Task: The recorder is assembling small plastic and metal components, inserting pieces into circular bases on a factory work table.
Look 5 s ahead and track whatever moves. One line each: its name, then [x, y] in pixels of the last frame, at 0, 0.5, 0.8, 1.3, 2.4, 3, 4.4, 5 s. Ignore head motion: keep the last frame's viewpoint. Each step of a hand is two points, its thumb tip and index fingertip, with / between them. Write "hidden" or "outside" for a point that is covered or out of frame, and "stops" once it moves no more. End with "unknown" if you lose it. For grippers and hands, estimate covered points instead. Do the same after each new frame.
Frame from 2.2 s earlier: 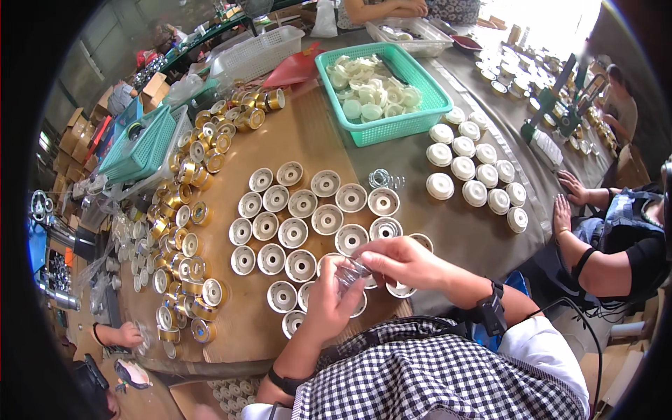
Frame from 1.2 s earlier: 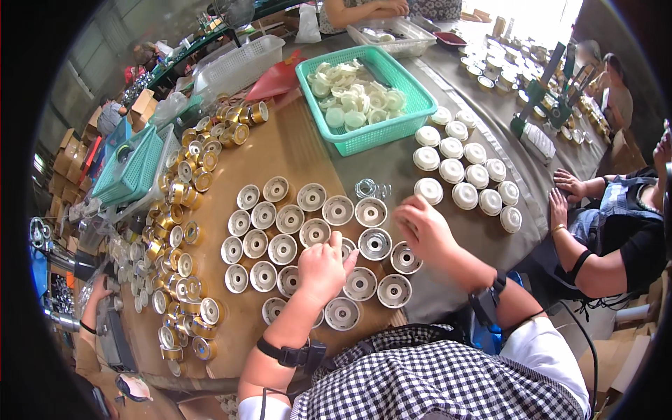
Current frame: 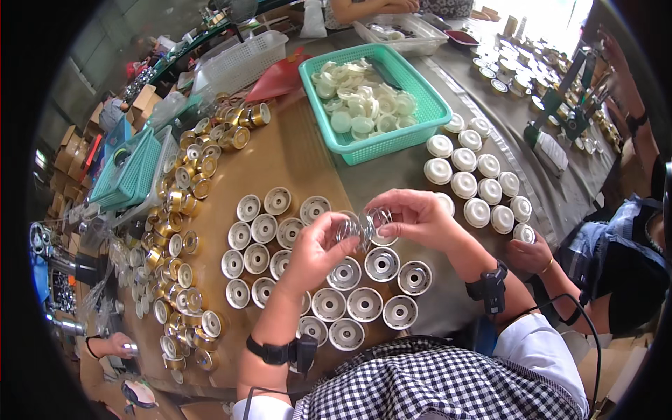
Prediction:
bunch of metal springs: [362, 227] [335, 298] [331, 312] [347, 288] [353, 305] [350, 310] [339, 297] [339, 289]
left hand: [356, 238]/[354, 224] [322, 261]/[352, 301] [324, 275]/[342, 329] [366, 285]/[343, 284] [338, 289]/[357, 309] [364, 316]/[345, 299] [351, 306]/[344, 279] [354, 298]/[335, 273]
right hand: [381, 233]/[370, 206] [363, 277]/[348, 258] [376, 292]/[350, 285] [366, 242]/[371, 274] [372, 303]/[366, 282] [373, 292]/[361, 277] [390, 236]/[380, 222] [384, 216]/[381, 200]

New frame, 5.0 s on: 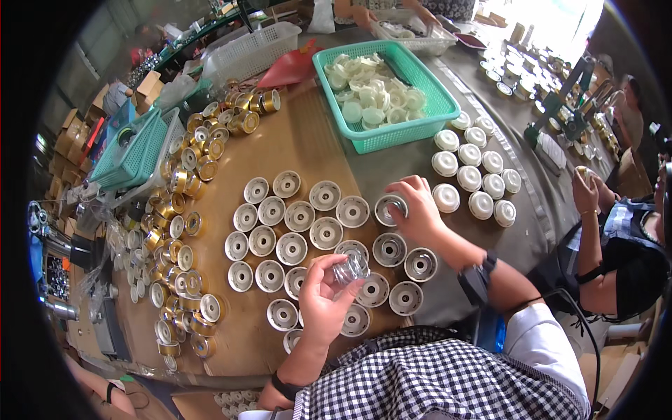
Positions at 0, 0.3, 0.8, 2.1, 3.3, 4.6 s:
bunch of metal springs: [350, 270] [356, 276] [320, 286] [345, 301] [338, 286] hidden
left hand: [363, 281]/[344, 255] [363, 290]/[346, 264] [301, 276]/[332, 293] [352, 314]/[334, 286] [350, 297]/[331, 273] outside
right hand: [393, 204]/[390, 187] [363, 281]/[361, 264] [386, 338]/[355, 333] [355, 297]/[346, 278] [383, 304]/[376, 281] [303, 372]/[305, 367]

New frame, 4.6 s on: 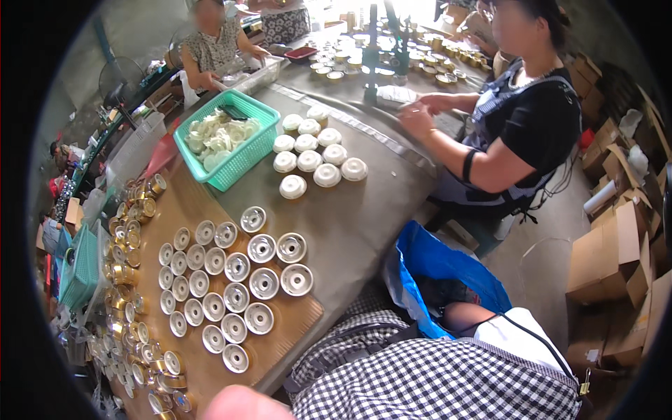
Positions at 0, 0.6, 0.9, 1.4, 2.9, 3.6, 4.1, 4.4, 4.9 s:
bunch of metal springs: hidden [443, 255] [317, 265] [279, 277] [273, 294] [276, 337] [278, 303] [265, 321] [266, 314]
left hand: outside [319, 309]/[315, 285] [292, 266]/[307, 244] [295, 286]/[280, 264] [279, 309]/[256, 275] [264, 325]/[293, 336] [281, 319]/[259, 293] [254, 313]/[269, 308] [276, 315]/[263, 300]
right hand: [293, 399]/[293, 395] [442, 272]/[431, 263] [324, 282]/[304, 258] [288, 270]/[280, 259] [289, 284]/[278, 283] [311, 316]/[284, 316] [291, 301]/[285, 296] [301, 316]/[280, 303] [311, 292]/[293, 275]

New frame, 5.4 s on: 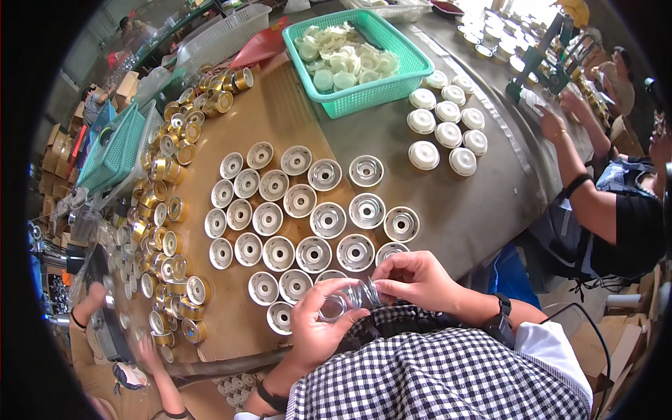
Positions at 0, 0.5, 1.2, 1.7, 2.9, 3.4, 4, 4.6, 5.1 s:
bunch of metal springs: [351, 299] [348, 296] [321, 318] [245, 266] [279, 275] [275, 321] [285, 316] hidden hidden
metal coil spring: hidden hidden [365, 298] [308, 256] hidden [314, 230] stops
left hand: [367, 312]/[346, 280] [351, 305]/[340, 282] [328, 309]/[327, 299] [252, 264]/[251, 254] [289, 292]/[273, 258] [256, 308]/[290, 320] [302, 321]/[277, 308] [318, 316]/[281, 290] [317, 319]/[282, 294]
right hand: [376, 285]/[376, 286] [378, 285]/[378, 284] [380, 291]/[375, 281] [304, 251]/[303, 244] [295, 282]/[296, 282] [302, 323]/[275, 310] [312, 298]/[289, 280] [494, 333]/[493, 322] [459, 327]/[459, 316]

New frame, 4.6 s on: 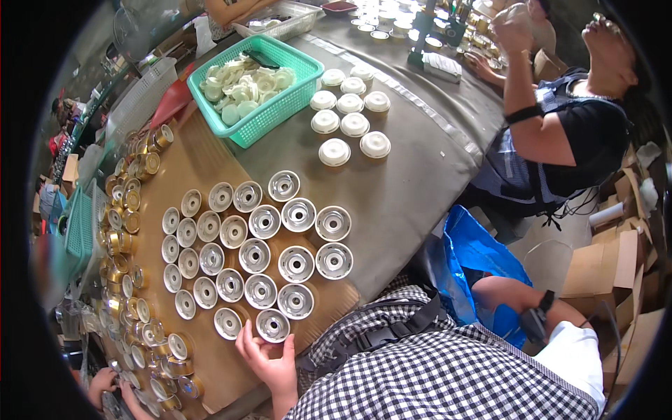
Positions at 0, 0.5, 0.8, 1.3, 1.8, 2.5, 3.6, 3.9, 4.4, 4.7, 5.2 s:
bunch of metal springs: hidden hidden hidden [437, 263] [241, 321] [242, 320] [235, 348] [238, 350] [213, 353] [217, 351] [221, 362]
metal coil spring: hidden hidden hidden hidden hidden hidden hidden hidden [246, 218] [231, 233] [206, 283]
left hand: [291, 337]/[247, 322] [288, 340]/[246, 325] [280, 328]/[251, 309] [299, 330]/[270, 290] [226, 331]/[229, 305] [257, 327]/[230, 305] [257, 353]/[229, 342] [253, 352]/[224, 342] [222, 349]/[201, 340] [229, 346]/[209, 338] [219, 357]/[202, 344]
right hand: [473, 299]/[468, 289] [437, 305]/[433, 295] [468, 301]/[465, 293] [447, 271]/[423, 248] [241, 329]/[220, 297] [247, 323]/[226, 296] [254, 344]/[229, 321] [244, 318]/[244, 325] [241, 214]/[238, 208] [223, 244]/[215, 236] [207, 281]/[205, 277]

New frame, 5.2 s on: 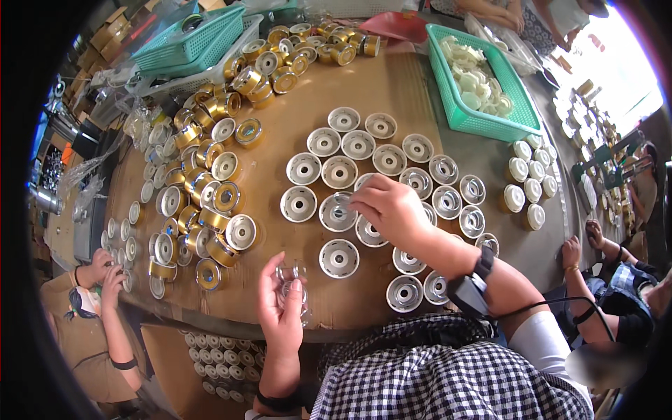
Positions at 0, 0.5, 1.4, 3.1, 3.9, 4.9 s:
bunch of metal springs: [292, 289] [305, 296] [313, 307] hidden hidden hidden
metal coil spring: [342, 205] [332, 216] stops
left hand: [296, 283]/[283, 256] [299, 286]/[292, 257] [267, 274]/[297, 250] [372, 157]/[384, 146] unknown
right hand: [354, 207]/[356, 201] [341, 243]/[332, 225] [345, 257]/[330, 245] [490, 370]/[491, 369] [569, 294]/[568, 290] [560, 347]/[559, 341]

